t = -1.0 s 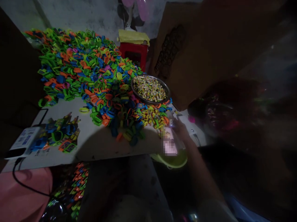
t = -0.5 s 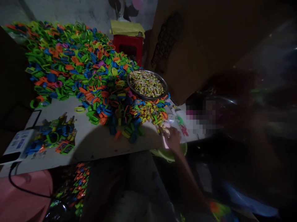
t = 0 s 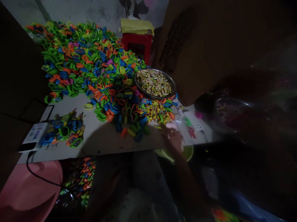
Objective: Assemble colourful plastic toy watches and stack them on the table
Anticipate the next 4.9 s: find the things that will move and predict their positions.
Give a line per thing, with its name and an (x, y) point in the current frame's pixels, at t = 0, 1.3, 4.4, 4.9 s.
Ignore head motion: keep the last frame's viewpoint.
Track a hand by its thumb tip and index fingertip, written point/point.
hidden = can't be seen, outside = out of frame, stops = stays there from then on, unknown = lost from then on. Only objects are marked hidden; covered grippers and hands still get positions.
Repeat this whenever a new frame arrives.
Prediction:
left hand: (123, 168)/(123, 163) (137, 157)/(135, 146) (106, 151)/(105, 144) (100, 158)/(105, 147)
right hand: (165, 133)/(165, 129) (146, 159)/(140, 151) (141, 130)/(143, 125) (150, 133)/(151, 130)

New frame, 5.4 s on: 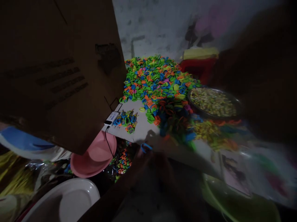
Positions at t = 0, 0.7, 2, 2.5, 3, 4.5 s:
blue plastic toy watch: (147, 147) (120, 114) hidden hidden hidden hidden
left hand: (151, 151)/(149, 144) (122, 117)/(120, 113) unknown

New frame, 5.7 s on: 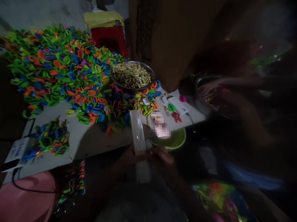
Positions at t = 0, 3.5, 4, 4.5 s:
long bundle of clear plastic bags: (140, 147) hidden hidden (109, 164)
single clear plastic bag: hidden hidden (82, 115) (104, 105)
right hand: (152, 154)/(148, 152) (116, 135)/(117, 145) unknown

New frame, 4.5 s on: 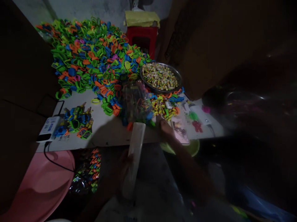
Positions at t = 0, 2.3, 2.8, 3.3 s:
long bundle of clear plastic bags: (134, 158) (137, 163) (142, 163) (146, 155)
right hand: (160, 125)/(157, 124) (149, 161)/(146, 144) (150, 163)/(149, 148) (148, 152)/(147, 148)

